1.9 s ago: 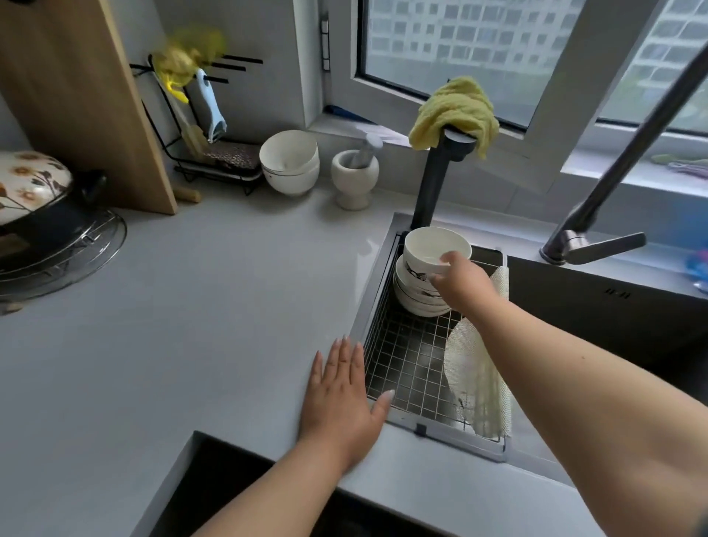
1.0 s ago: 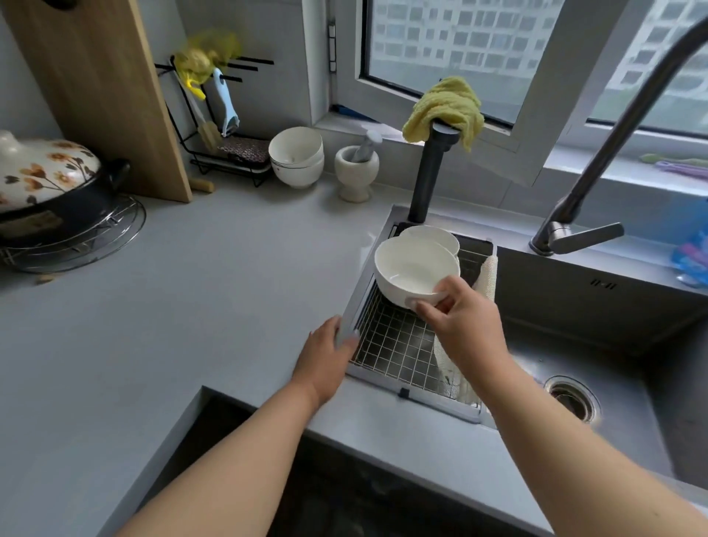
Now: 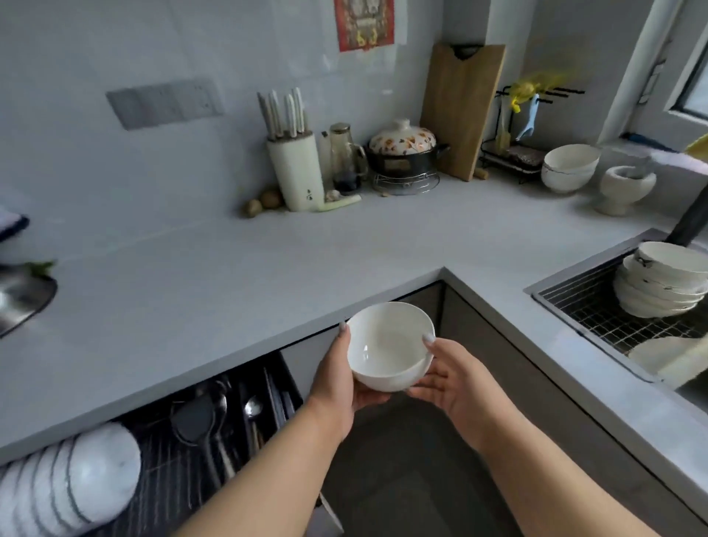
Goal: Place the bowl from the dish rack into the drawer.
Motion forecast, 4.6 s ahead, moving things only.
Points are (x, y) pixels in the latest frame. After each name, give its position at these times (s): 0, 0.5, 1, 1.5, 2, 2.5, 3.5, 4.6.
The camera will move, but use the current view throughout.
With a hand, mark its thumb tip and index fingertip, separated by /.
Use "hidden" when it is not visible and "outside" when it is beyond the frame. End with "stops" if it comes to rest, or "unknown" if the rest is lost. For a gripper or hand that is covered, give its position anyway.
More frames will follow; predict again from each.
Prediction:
plain white bowl: (389, 345) (136, 435) outside outside outside outside outside outside
left hand: (346, 323)/(373, 335) (53, 445)/(108, 446) outside outside outside outside outside (127, 469)/(136, 451)
right hand: (418, 339)/(409, 346) (169, 406)/(170, 417) outside outside outside outside outside (180, 426)/(194, 415)

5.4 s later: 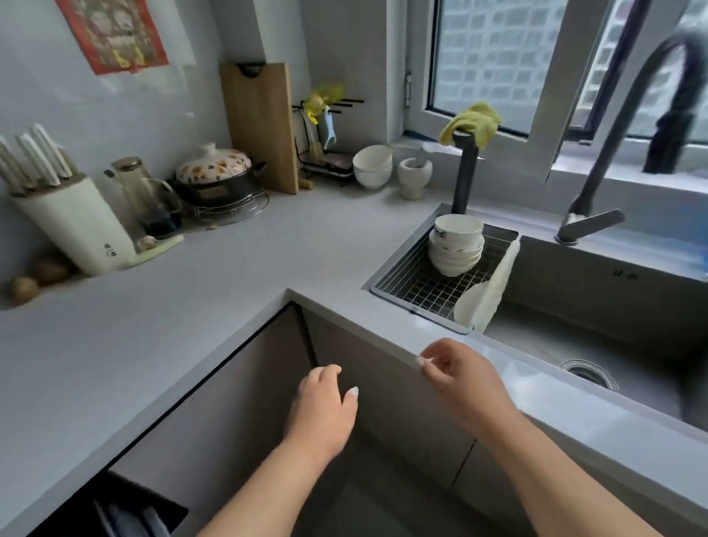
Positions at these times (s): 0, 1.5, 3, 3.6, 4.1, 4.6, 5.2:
white bowl with cartoon print: (457, 230) (447, 215) (310, 404) outside hidden outside outside
left hand: (352, 380)/(337, 359) (398, 284)/(380, 260) (268, 384)/(292, 386) outside unknown
right hand: (416, 354)/(420, 355) (455, 230)/(458, 231) (344, 381)/(340, 390) outside outside outside outside

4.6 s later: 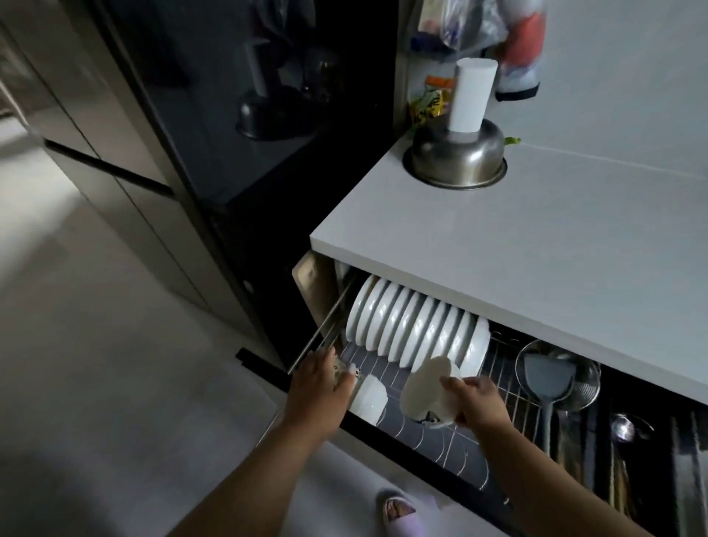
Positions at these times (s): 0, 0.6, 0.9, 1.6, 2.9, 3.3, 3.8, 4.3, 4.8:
white bowl with cartoon print: (431, 392) (400, 410) (387, 409) stops
left hand: (350, 362)/(330, 343) (354, 359)/(330, 331) (354, 363)/(333, 340) (356, 361)/(339, 336) outside unknown
right hand: (441, 380)/(455, 386) (387, 400)/(413, 407) (371, 399)/(404, 404) (401, 360)/(413, 367) outside unknown

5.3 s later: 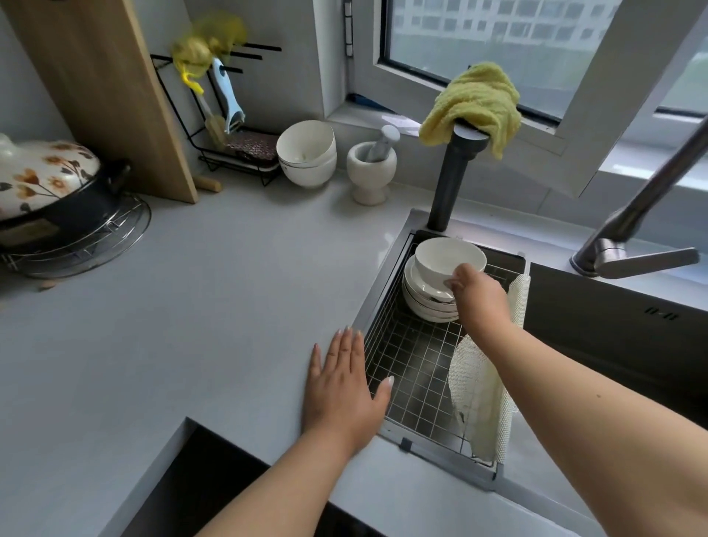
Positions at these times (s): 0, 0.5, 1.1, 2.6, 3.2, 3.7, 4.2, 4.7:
plain white bowl: (449, 264) (449, 326) outside hidden hidden hidden hidden hidden
left hand: (388, 372)/(354, 326) (360, 356)/(358, 349) outside unknown
right hand: (457, 280)/(456, 281) (447, 375)/(476, 365) outside unknown

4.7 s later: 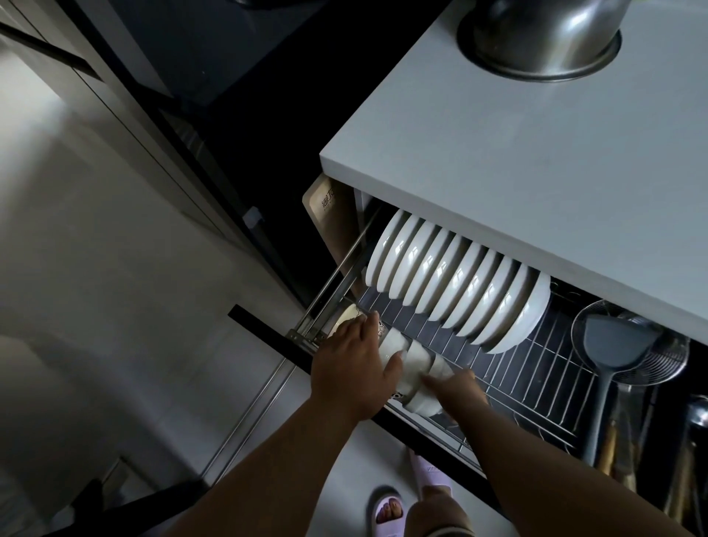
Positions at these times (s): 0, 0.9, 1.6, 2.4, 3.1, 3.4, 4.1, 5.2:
left hand: (399, 350)/(372, 307) (487, 394)/(468, 338) outside unknown
right hand: (416, 373)/(460, 377) (616, 392)/(617, 389) unknown

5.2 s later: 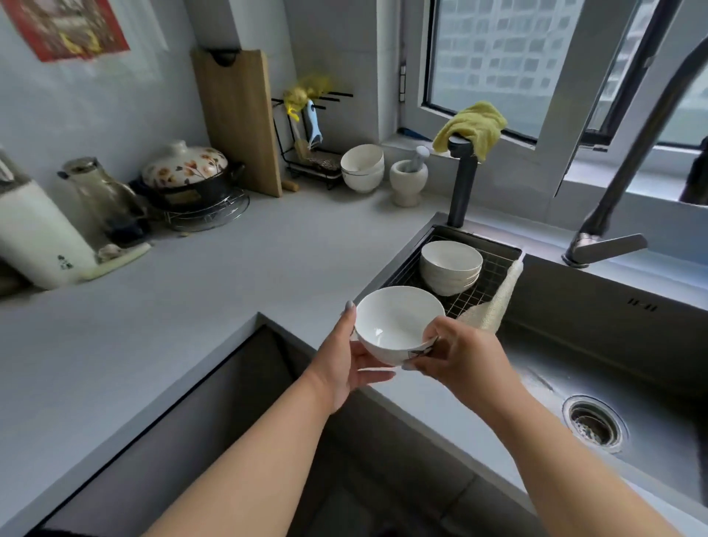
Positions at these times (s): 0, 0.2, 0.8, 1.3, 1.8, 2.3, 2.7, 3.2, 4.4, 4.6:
white bowl with cartoon print: (399, 324) (355, 373) outside hidden outside outside outside outside hidden hidden
left hand: (356, 304)/(379, 318) (322, 355)/(343, 361) outside unknown
right hand: (407, 367)/(425, 347) (363, 411)/(382, 394) outside outside outside outside outside outside outside outside

